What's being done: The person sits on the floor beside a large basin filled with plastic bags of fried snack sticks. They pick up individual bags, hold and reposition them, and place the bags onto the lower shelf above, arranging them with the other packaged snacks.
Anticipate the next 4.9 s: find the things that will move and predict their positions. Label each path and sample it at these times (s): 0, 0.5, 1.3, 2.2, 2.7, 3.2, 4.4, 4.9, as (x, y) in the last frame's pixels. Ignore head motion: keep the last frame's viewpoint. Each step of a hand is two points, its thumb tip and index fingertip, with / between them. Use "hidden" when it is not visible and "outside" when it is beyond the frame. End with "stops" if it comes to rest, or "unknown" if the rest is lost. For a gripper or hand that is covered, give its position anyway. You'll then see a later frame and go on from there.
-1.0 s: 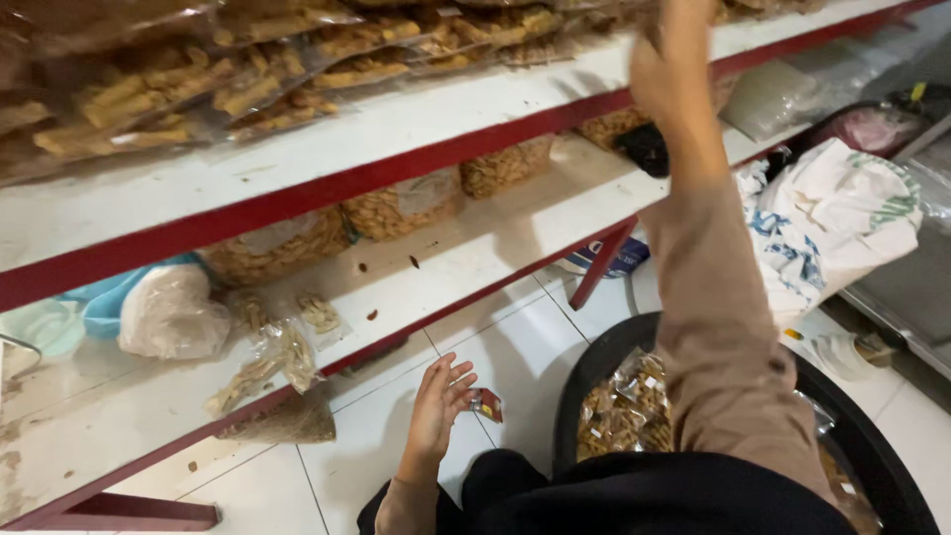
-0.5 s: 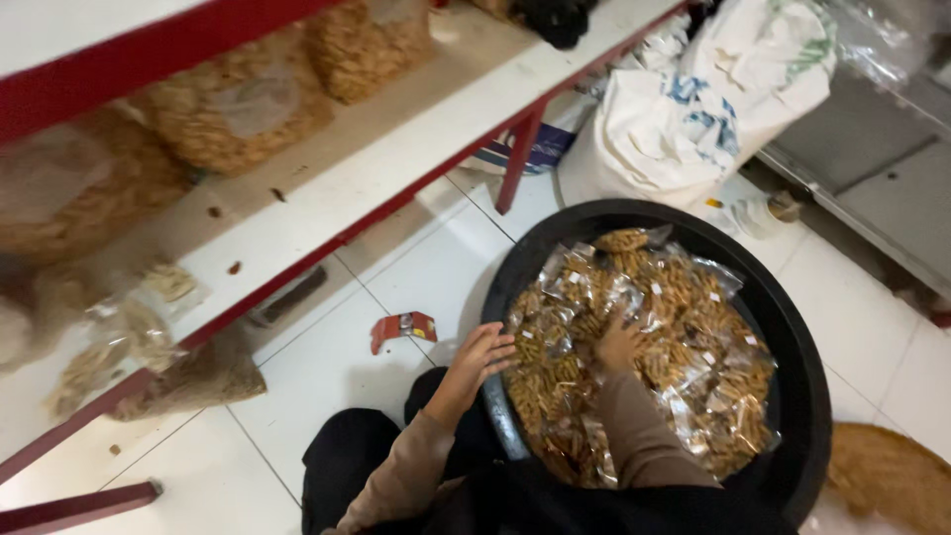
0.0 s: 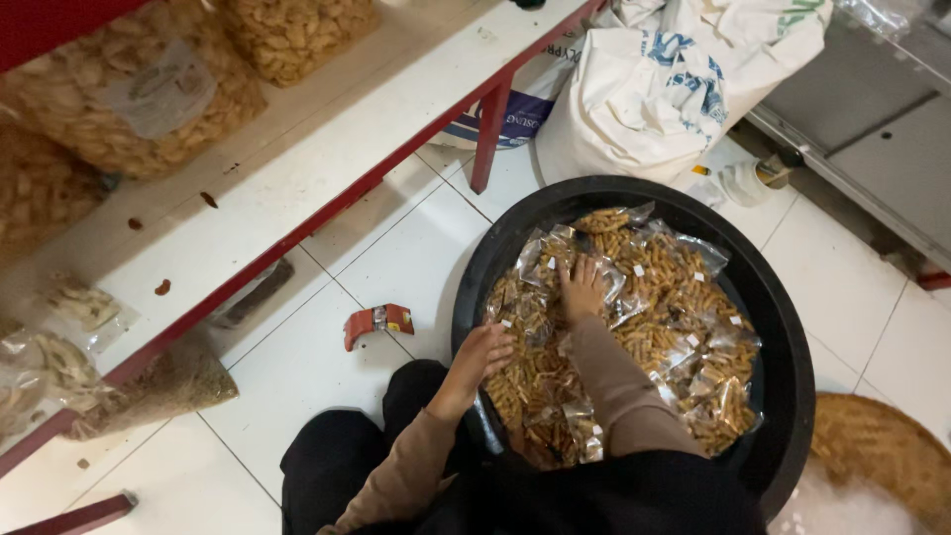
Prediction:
clear plastic bag of fried snack sticks: (562, 267) (564, 275) (437, 311) (370, 99) hidden hidden hidden hidden
clear plastic bag of fried snack sticks: (609, 221) (609, 221) (609, 221) (609, 221) hidden hidden (593, 234) (577, 271)
left hand: (493, 334)/(500, 329) (480, 328)/(487, 322) (432, 306)/(415, 291) (322, 309)/(325, 289) (289, 320)/(289, 301) (322, 326)/(322, 307) (519, 363)/(515, 359) (505, 318)/(521, 325)
right hand: (565, 293)/(560, 251) (567, 281)/(555, 270) (486, 330)/(461, 309) (427, 165)/(415, 138) unknown

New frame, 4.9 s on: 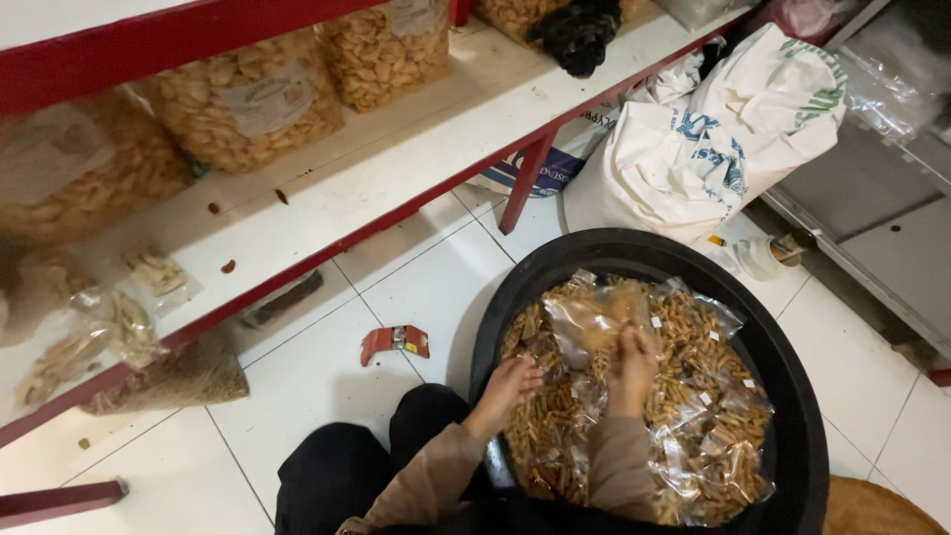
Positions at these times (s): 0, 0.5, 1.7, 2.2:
clear plastic bag of fried snack sticks: (597, 317) (461, 344) (355, 366) (373, 351)
left hand: (523, 354)/(536, 364) (470, 346)/(467, 327) (340, 357)/(326, 334) (378, 368)/(367, 347)
right hand: (626, 328)/(630, 321) (503, 336)/(500, 314) (408, 325)/(380, 313) (375, 341)/(378, 304)

